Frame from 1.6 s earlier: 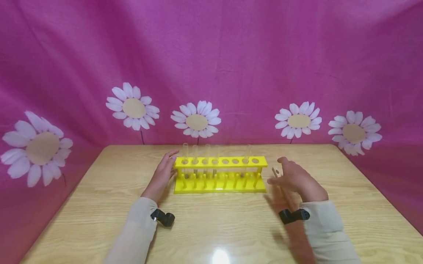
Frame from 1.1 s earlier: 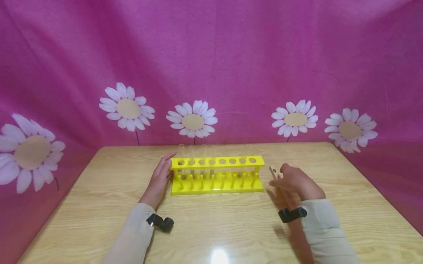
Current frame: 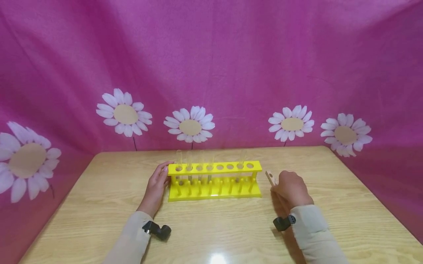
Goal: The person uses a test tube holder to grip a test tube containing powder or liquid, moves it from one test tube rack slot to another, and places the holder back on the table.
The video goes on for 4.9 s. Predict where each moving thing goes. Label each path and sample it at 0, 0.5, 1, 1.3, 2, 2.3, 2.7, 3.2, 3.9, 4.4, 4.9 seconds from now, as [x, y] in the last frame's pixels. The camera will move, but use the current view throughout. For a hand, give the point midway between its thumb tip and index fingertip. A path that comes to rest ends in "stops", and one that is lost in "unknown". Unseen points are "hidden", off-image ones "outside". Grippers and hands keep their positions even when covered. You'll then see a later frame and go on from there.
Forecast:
wooden test tube holder: [274, 183] [274, 183] [277, 179] [277, 173] [270, 158] [266, 157] [268, 155] [265, 153] [263, 154] [260, 156] [258, 158]
right hand: [277, 187] [278, 186] [281, 186] [278, 178] [270, 161] [266, 159] [265, 159] [263, 158] [262, 162] [259, 163] [258, 167]

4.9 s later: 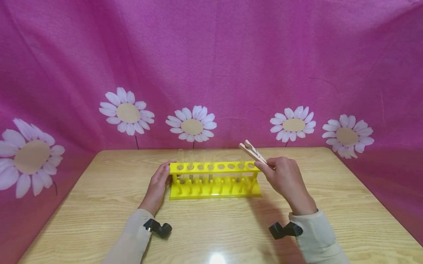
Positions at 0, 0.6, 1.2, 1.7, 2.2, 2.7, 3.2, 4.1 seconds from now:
wooden test tube holder: [259, 158] [258, 159] [256, 163] stops
right hand: [258, 167] [258, 170] stops

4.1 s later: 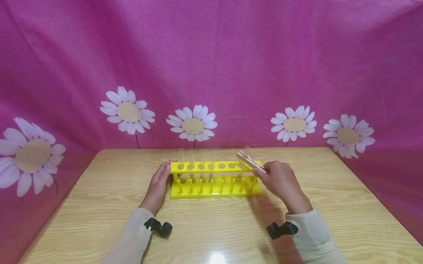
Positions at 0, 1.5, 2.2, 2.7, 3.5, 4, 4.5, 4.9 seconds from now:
wooden test tube holder: [255, 164] [263, 155] [271, 152] [274, 153] [268, 161] [266, 164] stops
glass test tube: [243, 162] [249, 150] [256, 147] [260, 147] [256, 158] [253, 163] stops
right hand: [259, 173] [262, 164] [269, 161] [274, 163] [269, 169] [268, 174] stops

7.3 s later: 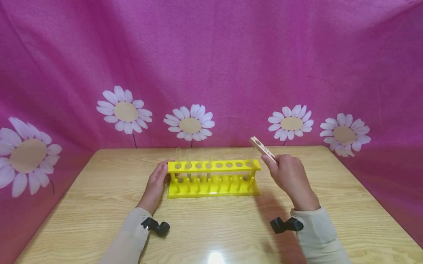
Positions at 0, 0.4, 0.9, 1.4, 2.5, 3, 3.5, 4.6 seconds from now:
wooden test tube holder: [268, 153] [270, 153] [277, 150] [284, 149] [277, 169] [278, 176] [277, 179] [275, 185]
right hand: [268, 164] [270, 162] [277, 148] [283, 149] [278, 172] [280, 180] [280, 184] [277, 190]

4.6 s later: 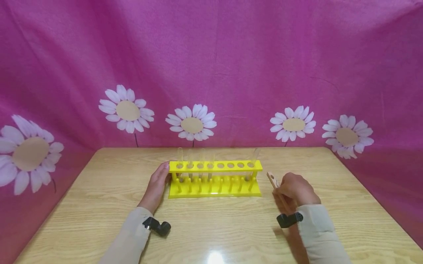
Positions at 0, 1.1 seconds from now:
right hand: [279, 191] [267, 171]

